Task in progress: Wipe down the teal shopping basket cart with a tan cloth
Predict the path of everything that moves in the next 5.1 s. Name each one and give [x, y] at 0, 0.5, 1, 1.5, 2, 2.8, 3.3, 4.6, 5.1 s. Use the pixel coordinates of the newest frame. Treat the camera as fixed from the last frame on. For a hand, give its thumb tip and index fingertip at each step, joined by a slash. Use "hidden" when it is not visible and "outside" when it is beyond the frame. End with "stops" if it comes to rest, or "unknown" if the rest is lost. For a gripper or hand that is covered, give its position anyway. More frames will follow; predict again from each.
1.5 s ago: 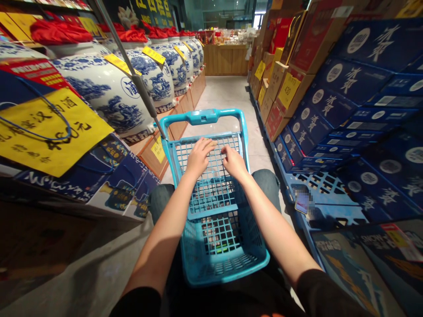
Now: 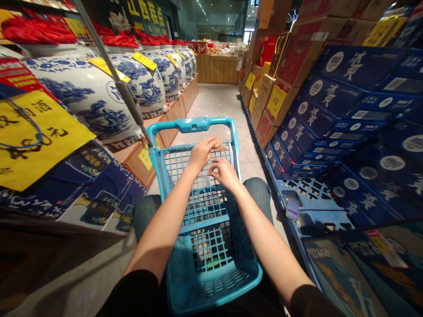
tan cloth: [217, 145] [217, 145] [212, 142] [199, 147] [187, 156] [202, 159] [206, 166] [204, 159] [201, 150]
left hand: [208, 151]/[219, 144] [207, 160]/[220, 154] [201, 158]/[215, 152] [191, 158]/[204, 149] [182, 167]/[191, 156] [196, 171]/[201, 159] [188, 163]/[195, 161] stops
right hand: [209, 174]/[208, 176] [206, 173]/[206, 175] [205, 169]/[209, 179] [208, 168]/[208, 177] [209, 168]/[208, 178] [209, 170]/[207, 161] [212, 170]/[208, 161] [209, 162]/[204, 161] [202, 159]/[198, 151]

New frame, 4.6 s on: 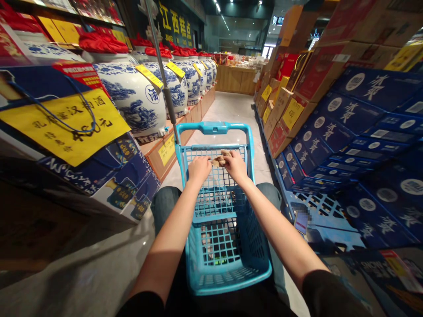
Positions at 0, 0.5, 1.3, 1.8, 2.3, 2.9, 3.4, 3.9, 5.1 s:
tan cloth: [221, 158] [219, 150] [232, 146] [231, 147] [238, 141] [234, 148] [221, 150] [219, 151] [189, 147]
left hand: [206, 162]/[211, 159] [206, 162]/[211, 159] [206, 162]/[211, 159] [206, 162]/[210, 159] [206, 162]/[209, 159] [206, 162]/[210, 159] [206, 162]/[210, 159] [206, 162]/[210, 159] [213, 168]/[212, 158]
right hand: [226, 161]/[221, 160] [220, 158]/[216, 151] [231, 153]/[226, 147] [232, 154]/[226, 151] [237, 149]/[233, 143] [234, 154]/[230, 151] [224, 158]/[216, 153] [222, 157]/[214, 154] [194, 150]/[193, 155]

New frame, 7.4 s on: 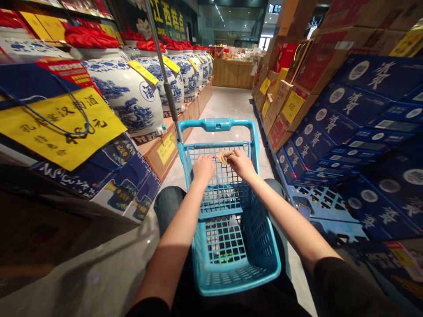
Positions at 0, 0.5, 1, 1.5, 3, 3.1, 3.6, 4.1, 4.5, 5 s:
tan cloth: [225, 157] [227, 151] [224, 151] [222, 159] [233, 149] [235, 148] [235, 146] [228, 149] [226, 154] [227, 170]
left hand: [209, 162]/[214, 157] [209, 162]/[214, 156] [209, 163]/[213, 156] [211, 163]/[213, 159] [219, 167]/[218, 167] stops
right hand: [232, 160]/[227, 161] [225, 168]/[227, 156] [224, 168]/[224, 159] [225, 167]/[223, 162] [233, 155]/[232, 156] [235, 153]/[233, 152] [239, 155]/[230, 153] [236, 156]/[227, 154] [236, 163]/[223, 161] [239, 180]/[224, 176]

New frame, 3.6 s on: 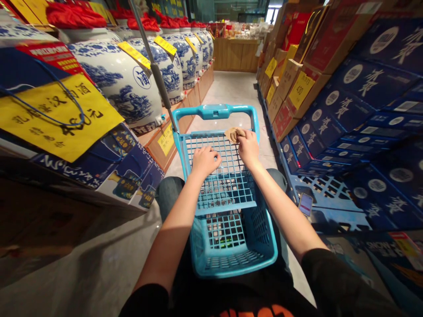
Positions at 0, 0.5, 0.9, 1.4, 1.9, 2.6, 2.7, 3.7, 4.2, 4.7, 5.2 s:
tan cloth: [234, 135] [227, 138] [224, 144] [225, 160] [234, 157] [235, 156] [234, 156] [230, 157] [230, 149] [233, 137] [221, 141]
left hand: [217, 157]/[217, 158] [216, 155]/[217, 158] [217, 155]/[217, 158] [216, 155]/[217, 158] [217, 152]/[216, 158] [217, 151]/[216, 157] [218, 151]/[216, 157] [216, 152]/[217, 153] [213, 158]/[217, 151] [204, 155]/[204, 144] [203, 156]/[204, 145]
right hand: [239, 144]/[229, 142] [236, 146]/[225, 143] [235, 153]/[222, 151] [238, 170]/[223, 166] [242, 168]/[229, 164] [242, 168]/[230, 163] [242, 168]/[230, 162] [238, 166]/[228, 163] [237, 155]/[227, 156] [238, 146]/[228, 148] [231, 148]/[221, 149]

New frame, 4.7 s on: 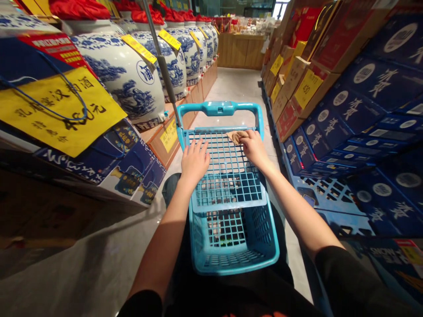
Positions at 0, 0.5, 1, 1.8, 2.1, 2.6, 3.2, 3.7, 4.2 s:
tan cloth: [237, 137] [225, 141] [228, 139] [230, 143] [229, 145] [227, 144] [226, 143] [227, 135] [220, 142]
left hand: [207, 154]/[208, 143] [206, 155]/[207, 144] [206, 156]/[205, 144] [202, 155]/[200, 145] [202, 156]/[201, 145] [205, 118]/[210, 111] [207, 118]/[211, 105] [205, 120]/[211, 105] [205, 128]/[210, 105]
right hand: [242, 146]/[232, 148] [235, 148]/[224, 148] [234, 147]/[224, 146] [237, 151]/[227, 150] [236, 153]/[224, 152] [237, 151]/[226, 149] [234, 147]/[224, 147] [233, 141]/[224, 139] [225, 147]/[221, 147]

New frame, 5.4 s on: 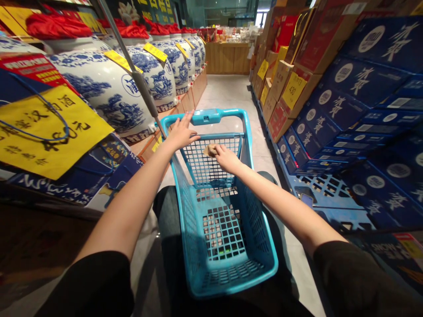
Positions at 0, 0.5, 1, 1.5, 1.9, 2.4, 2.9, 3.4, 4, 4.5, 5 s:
tan cloth: [211, 151] [210, 153] [212, 153] [211, 153] [210, 155] [221, 134] [227, 132] [228, 132] [230, 134] [219, 137] [221, 134]
left hand: [198, 138]/[197, 138] [199, 143]/[194, 141] [197, 142]/[193, 138] [196, 141]/[193, 137] [191, 147]/[191, 134] [188, 146]/[182, 141] [187, 145]/[183, 141] [187, 146]/[182, 143] [183, 148]/[185, 142] [181, 146]/[185, 144] [183, 147]/[188, 139]
right hand: [219, 155]/[214, 156] [220, 156]/[215, 156] [221, 157]/[216, 157] [219, 158]/[215, 158] [217, 156]/[213, 156] [227, 143]/[219, 136] [230, 143]/[223, 134] [231, 142]/[225, 132] [231, 144]/[224, 138] [227, 147]/[218, 142] [226, 146]/[218, 141]

